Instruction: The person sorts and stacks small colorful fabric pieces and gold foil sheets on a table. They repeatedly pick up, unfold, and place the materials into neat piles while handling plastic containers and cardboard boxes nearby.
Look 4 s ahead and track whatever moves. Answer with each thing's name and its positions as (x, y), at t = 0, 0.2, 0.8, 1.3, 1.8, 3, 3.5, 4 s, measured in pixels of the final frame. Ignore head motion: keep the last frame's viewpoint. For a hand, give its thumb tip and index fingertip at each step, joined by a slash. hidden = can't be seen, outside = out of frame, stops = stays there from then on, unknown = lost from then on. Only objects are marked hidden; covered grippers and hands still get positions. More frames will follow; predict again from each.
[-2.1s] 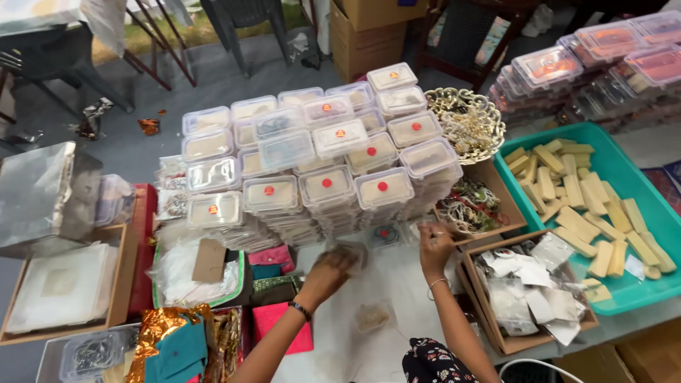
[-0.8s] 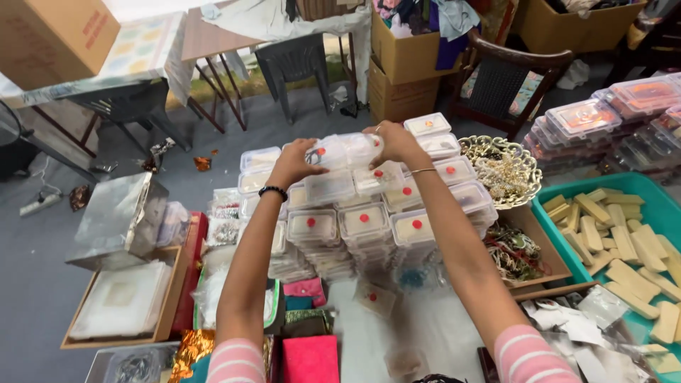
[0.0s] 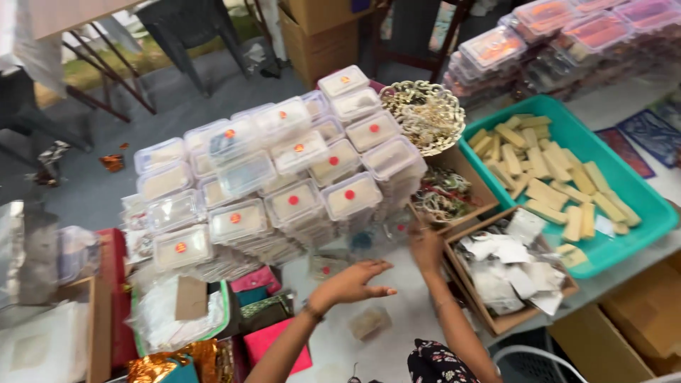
clear plastic container with blue contents: (362, 242) (358, 238) (387, 288) (262, 176) (246, 163) stops
clear plastic container with red sticker: (399, 228) (399, 225) (408, 268) (304, 164) (297, 145) stops
clear plastic container with red sticker: (326, 268) (326, 268) (326, 268) (326, 268) (333, 275) (236, 123) (231, 120) (231, 120)
clear plastic container with red sticker: hidden hidden (332, 270) (332, 270) (346, 233) (292, 105) (282, 102) (282, 102)
clear plastic container with tan contents: (369, 322) (369, 322) (369, 322) (369, 322) (369, 322) (369, 322) (369, 322) (365, 290)
left hand: (389, 294)/(389, 265) (379, 275)/(365, 242) (382, 310)/(377, 270) (255, 196)/(249, 160) (331, 268)/(327, 268) (245, 145)/(224, 102) (249, 136)/(215, 99) (317, 299)/(319, 289)
right hand: (416, 231)/(414, 221) (408, 256)/(393, 236) (404, 282)/(397, 261) (319, 174)/(294, 144) (330, 234)/(334, 234) (325, 119)/(291, 97) (313, 153)/(311, 116) (371, 300)/(358, 292)

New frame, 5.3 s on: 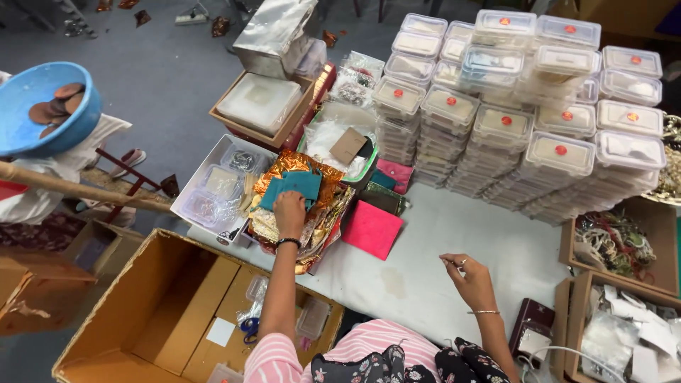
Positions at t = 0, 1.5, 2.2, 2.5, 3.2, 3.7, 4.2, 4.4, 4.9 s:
orange foil sheet: (303, 170) (307, 179) (307, 183) (307, 184) (270, 142) (270, 142) (156, 86) (196, 111) (196, 111)
bunch of teal fabric pouches: (293, 188) (293, 183) (286, 209) (284, 218) (297, 210) stops
small red fabric pouch: hidden hidden hidden hidden (295, 201) (291, 183) (292, 185) (292, 185) (301, 188)
small clear plastic bag: hidden hidden (296, 166) (529, 309) stops
left hand: (304, 199)/(301, 198) (282, 179)/(284, 169) (285, 176)/(286, 170) (285, 192)/(287, 195) (326, 222)/(325, 213) (297, 185)/(292, 182) (194, 108)/(166, 103) (287, 166)/(270, 139) (299, 198)/(300, 176)
right hand: (445, 260)/(443, 256) (471, 318)/(470, 309) (447, 304)/(444, 295) (442, 304)/(438, 295) (353, 249)/(352, 230) (391, 265)/(389, 255) (417, 289)/(417, 277) (416, 292)/(417, 281) (409, 295)/(407, 285)

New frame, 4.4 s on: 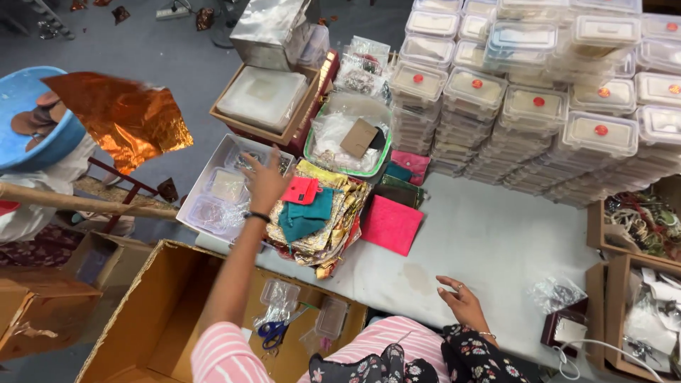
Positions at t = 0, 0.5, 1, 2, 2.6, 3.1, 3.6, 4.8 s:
bunch of teal fabric pouches: (306, 216) (306, 216) (318, 217) (312, 219) (305, 209) (313, 208) (284, 203) (506, 233)
small red fabric pouch: (300, 190) (310, 192) (307, 189) (303, 196) (291, 186) (294, 193) (272, 179) (518, 211)
left hand: (294, 171)/(274, 144) (308, 202)/(307, 179) (331, 207)/(314, 189) (335, 223)/(314, 196) (298, 204)/(288, 198) (313, 216)/(299, 202) (279, 207)/(278, 194) (343, 273)/(347, 258)
right hand: (439, 290)/(438, 278) (432, 294)/(429, 283) (435, 302)/(431, 288) (428, 300)/(424, 289) (447, 298)/(441, 287) (449, 286)/(442, 274) (434, 254)/(426, 244) (451, 221)/(488, 199)

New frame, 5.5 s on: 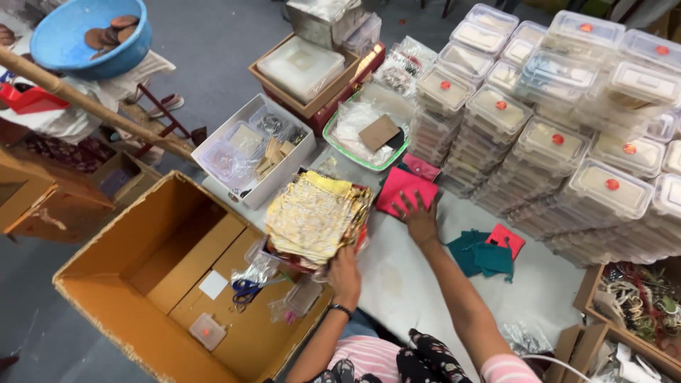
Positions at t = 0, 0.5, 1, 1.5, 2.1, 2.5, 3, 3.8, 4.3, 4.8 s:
stack of gold pouches: (314, 215) (316, 205) (325, 218) (415, 259) (422, 272) stops
purple organza pouch: hidden hidden hidden (336, 220) (350, 205) (368, 208) (395, 199) (437, 199) (440, 193) (451, 185)
left hand: (354, 258)/(353, 247) (342, 215)/(328, 200) (325, 210)/(331, 208) (329, 203)/(318, 202) (336, 196)/(337, 186) (364, 194)/(349, 162) (399, 198)/(382, 150) (406, 186)/(407, 175) (414, 175)/(419, 176) (434, 206)/(402, 171)
right hand: (407, 215)/(393, 202) (385, 207)/(388, 194) (344, 205)/(332, 210) (433, 263)/(433, 253) (389, 224)/(388, 203) (378, 223)/(375, 210) (395, 217)/(399, 201) (461, 215)/(460, 210) (461, 206)/(461, 189) (459, 200)/(469, 157)

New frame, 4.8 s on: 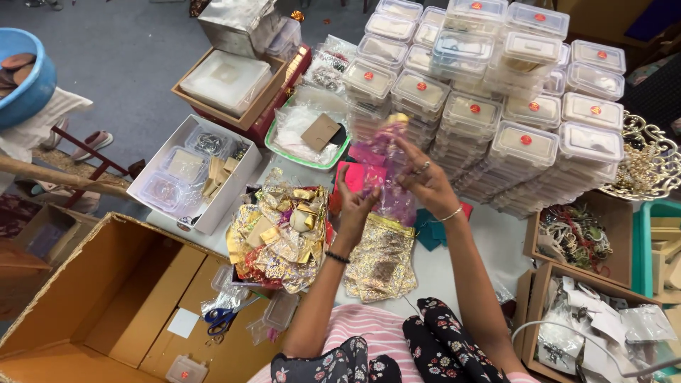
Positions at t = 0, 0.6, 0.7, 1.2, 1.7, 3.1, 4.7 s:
purple organza pouch: (389, 170) (405, 178) (402, 175) (403, 193) (407, 201) (409, 194) (435, 195)
left hand: (379, 193)/(345, 166) (377, 187)/(375, 164) (374, 186)/(370, 177) (404, 206)/(401, 187) (413, 208)/(411, 188) (290, 226)/(282, 214) (309, 228)/(292, 197)
right hand: (398, 183)/(398, 141) (426, 181)/(427, 170) (424, 181)/(429, 172) (422, 155)/(428, 155) (416, 178)/(404, 177) (408, 196)/(412, 192) (295, 234)/(302, 202)

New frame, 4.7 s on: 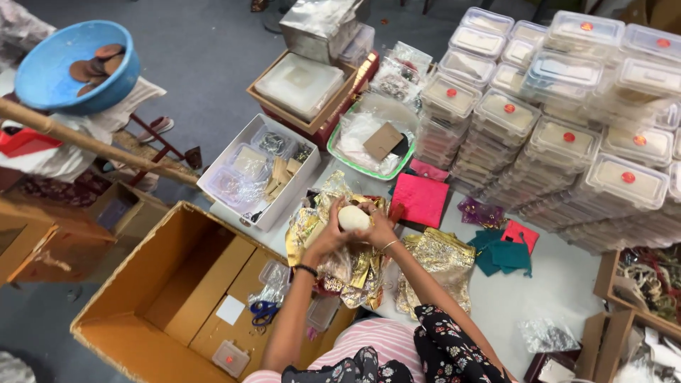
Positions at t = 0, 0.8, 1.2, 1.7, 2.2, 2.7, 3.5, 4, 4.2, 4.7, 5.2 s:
off-white rounded lump: (353, 219) (474, 205) hidden hidden hidden hidden (470, 207) stops
single gold pouch: hidden (446, 219) (431, 208) (459, 220) (471, 214) (464, 199) (454, 269) stops
left hand: (364, 234)/(347, 201) (334, 188)/(330, 191) (426, 224)/(413, 191) (446, 215)/(446, 216) (443, 202)/(446, 208) (434, 277)/(436, 264) (464, 332)/(471, 302) (329, 237)/(293, 248) (329, 247)/(307, 251) (337, 244)/(317, 235) (340, 248)/(326, 246)
right hand: (347, 238)/(356, 207) (467, 189)/(459, 189) (456, 186)/(441, 186) (467, 231)/(475, 216) (490, 241)/(491, 231) (479, 232)/(478, 227) (466, 275)/(455, 254) (445, 289)/(445, 264) (447, 285)/(447, 267) (450, 281)/(444, 271) (452, 273)/(449, 266)

